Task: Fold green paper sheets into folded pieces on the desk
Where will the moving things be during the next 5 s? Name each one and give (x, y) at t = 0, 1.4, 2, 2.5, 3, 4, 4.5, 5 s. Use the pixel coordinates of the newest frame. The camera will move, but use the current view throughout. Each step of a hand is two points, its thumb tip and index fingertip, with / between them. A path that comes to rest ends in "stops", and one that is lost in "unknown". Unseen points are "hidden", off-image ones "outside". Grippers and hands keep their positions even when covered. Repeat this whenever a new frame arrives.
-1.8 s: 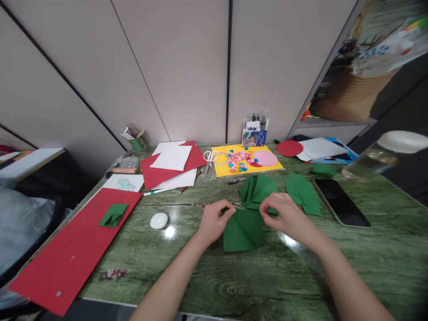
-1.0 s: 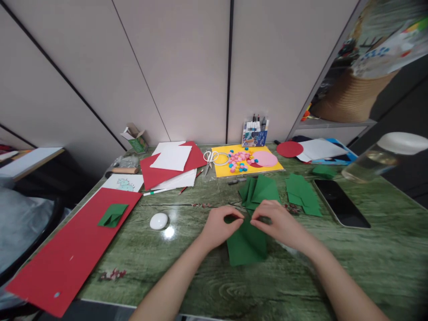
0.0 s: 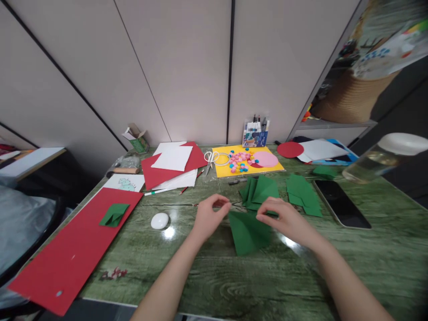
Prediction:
creased green paper sheet: (249, 232) (251, 239) (266, 220) (248, 225) (242, 253) (247, 253) stops
left hand: (229, 205)/(230, 204) (241, 216)/(242, 218) (227, 208)/(228, 210) (240, 212)/(237, 212) (246, 227)/(246, 230) (246, 225)/(242, 235) (247, 223)/(245, 234) (247, 221)/(245, 231)
right hand: (257, 216)/(261, 220) (250, 218)/(250, 218) (269, 204)/(271, 209) (253, 211)/(254, 217) (245, 220)/(240, 217) (248, 222)/(251, 226) (248, 220)/(251, 224) (248, 218)/(252, 223)

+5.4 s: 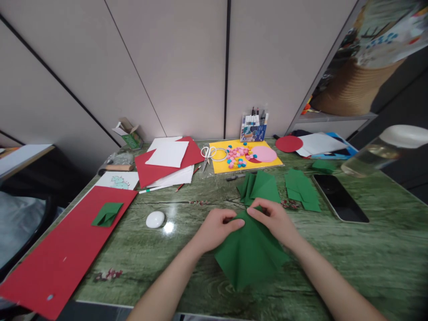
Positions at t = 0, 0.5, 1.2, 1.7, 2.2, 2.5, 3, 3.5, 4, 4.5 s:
creased green paper sheet: (249, 250) (250, 250) (246, 240) (245, 238) (244, 238) (245, 237) (250, 220) (243, 207) (246, 212) (246, 213)
left hand: (245, 222)/(232, 231) (244, 220)/(230, 230) (244, 229)/(244, 229) (244, 225)/(242, 232) (243, 223)/(243, 229) (242, 223)/(242, 228) (239, 223)/(238, 216) (223, 198)/(222, 205) (217, 200)/(218, 210) (218, 201)/(219, 209)
right hand: (247, 209)/(251, 217) (248, 207)/(253, 216) (248, 209)/(260, 217) (251, 205)/(255, 215) (251, 203)/(255, 214) (252, 201)/(256, 212) (262, 195)/(272, 207) (268, 191)/(276, 205) (271, 195)/(278, 210) (272, 195)/(278, 210)

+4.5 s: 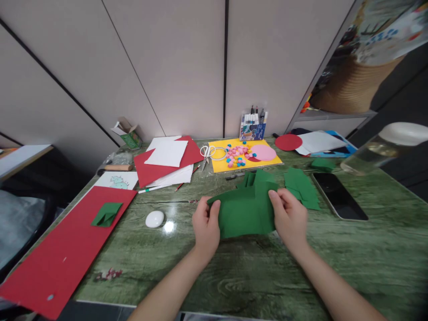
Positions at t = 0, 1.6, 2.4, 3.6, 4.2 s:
creased green paper sheet: (245, 212) (240, 206) hidden (239, 205) (241, 203)
left hand: (217, 201)/(218, 208) (208, 197)/(213, 195) unknown
right hand: (271, 193)/(277, 208) (262, 199)/(272, 214) (267, 195)/(271, 173) (254, 198)/(251, 193) (243, 208)/(242, 206)

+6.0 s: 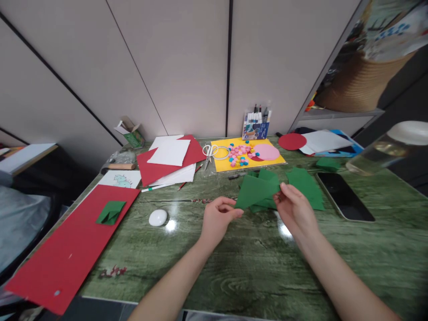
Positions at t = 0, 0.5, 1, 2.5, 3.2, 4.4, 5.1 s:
creased green paper sheet: (257, 192) (252, 190) (264, 192) (245, 209) (237, 205) (231, 209) (238, 205)
left hand: (243, 211)/(236, 206) (241, 209)/(234, 204) (230, 196)/(235, 198) (236, 201)/(242, 206) (236, 203)/(239, 203) (224, 195)/(233, 194) (239, 206)/(237, 197)
right hand: (281, 185)/(284, 188) (276, 184)/(270, 194) (280, 184)/(285, 195) (252, 203)/(249, 186) (246, 212)/(243, 189) (247, 216)/(229, 206) (248, 204)/(242, 196)

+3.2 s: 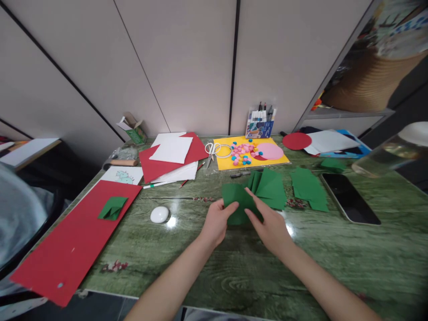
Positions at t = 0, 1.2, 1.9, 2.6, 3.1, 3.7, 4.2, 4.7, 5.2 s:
creased green paper sheet: (240, 204) (233, 208) (241, 204) (233, 206) (233, 207) (252, 236) (253, 210) stops
left hand: (239, 202)/(241, 202) (226, 194)/(235, 193) (241, 205)/(240, 196) (235, 199)/(236, 194) (235, 198)/(237, 193) (251, 222)/(245, 193) (245, 208)/(239, 194) (246, 210)/(242, 201) (245, 209)/(242, 199)
right hand: (249, 211)/(246, 188) (249, 216)/(231, 205) (251, 204)/(245, 195) (255, 214)/(235, 202) (257, 217)/(233, 204) (248, 217)/(251, 217) (256, 202)/(254, 200) (251, 209)/(249, 204) (251, 209)/(248, 203)

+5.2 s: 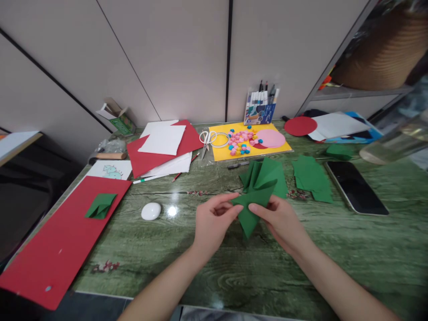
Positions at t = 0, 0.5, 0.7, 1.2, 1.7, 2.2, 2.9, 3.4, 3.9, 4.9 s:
creased green paper sheet: (251, 207) (250, 205) (245, 202) (243, 198) (247, 201) (250, 204) (251, 206) (253, 208) stops
left hand: (242, 206)/(239, 195) (240, 204)/(238, 194) (235, 199)/(231, 189) (232, 196)/(228, 187) (236, 201)/(232, 189) (239, 203)/(237, 193) (239, 205)/(237, 195) (239, 206)/(237, 196) (239, 206)/(237, 196) (237, 204)/(232, 204)
right hand: (249, 206)/(246, 198) (251, 203)/(249, 197) (253, 202)/(254, 198) (254, 201)/(255, 191) (254, 200)/(264, 209) (261, 195)/(271, 205) (270, 190)/(272, 192) (275, 188)/(273, 187) stops

